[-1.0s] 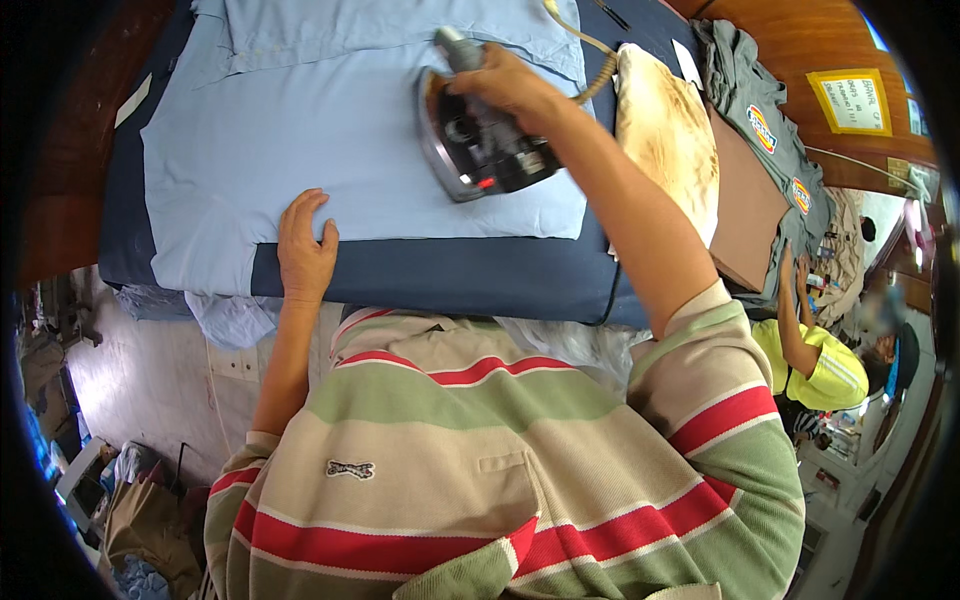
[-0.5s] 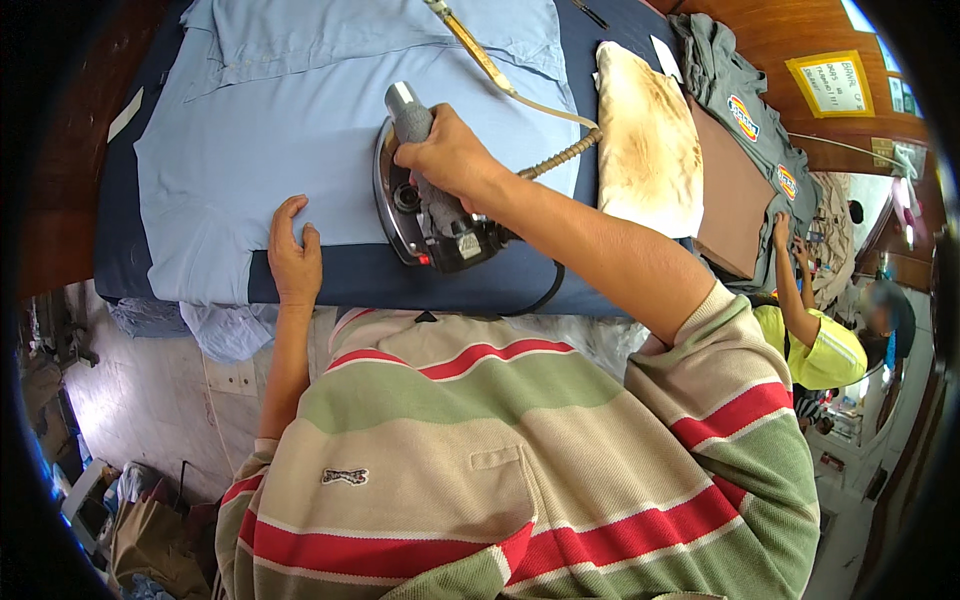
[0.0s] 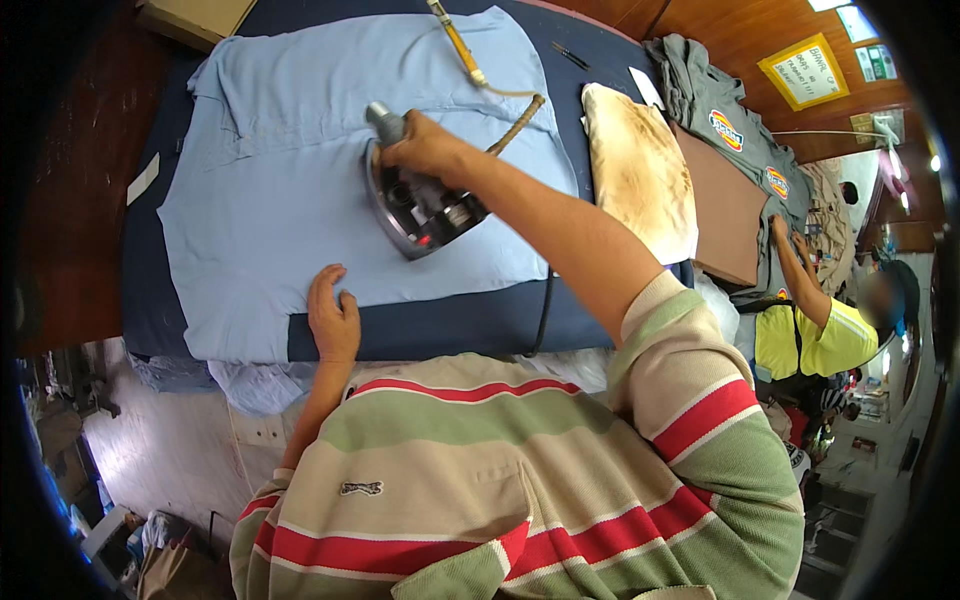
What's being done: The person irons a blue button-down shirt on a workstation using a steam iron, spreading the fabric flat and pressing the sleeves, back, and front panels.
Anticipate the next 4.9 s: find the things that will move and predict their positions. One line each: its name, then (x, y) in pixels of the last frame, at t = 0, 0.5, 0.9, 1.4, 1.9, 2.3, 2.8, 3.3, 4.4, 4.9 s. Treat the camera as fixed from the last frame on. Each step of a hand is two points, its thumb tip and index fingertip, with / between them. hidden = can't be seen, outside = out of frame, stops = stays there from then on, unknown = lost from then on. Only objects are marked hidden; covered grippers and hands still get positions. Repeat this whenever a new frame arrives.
steam iron: (420, 195) (594, 190) (549, 165) (422, 157) (289, 163) (267, 169) (257, 174) (370, 243) (532, 153) (446, 139)
left hand: (343, 293)/(341, 270) (273, 207)/(268, 188) (258, 173)/(248, 143) (254, 171)/(245, 142) (226, 171)/(233, 147) (198, 192)/(192, 178) (196, 200)/(191, 191) (195, 195)/(191, 184) (242, 165)/(236, 142) (242, 161)/(235, 136)
right hand: (392, 162)/(406, 137) (596, 155)/(603, 152) (527, 124)/(549, 122) (395, 136)/(413, 111) (249, 149)/(269, 122) (218, 157)/(243, 130) (213, 165)/(233, 133) (346, 261)/(344, 229) (518, 130)/(521, 112) (422, 118)/(427, 97)

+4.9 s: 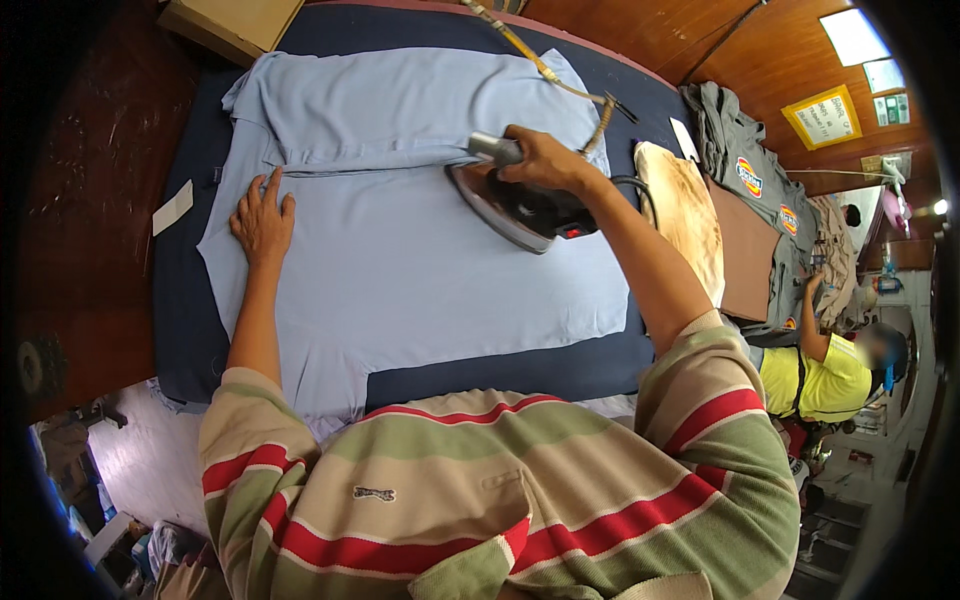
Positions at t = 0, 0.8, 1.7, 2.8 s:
steam iron: (522, 202) (447, 209) (622, 285) (626, 296)
left hand: (286, 198)/(277, 169) (280, 197)/(272, 171) (382, 323)/(361, 286) (326, 350)/(301, 324)
right hand: (501, 180)/(501, 154) (425, 180)/(428, 155) (620, 256)/(625, 231) (619, 275)/(630, 231)

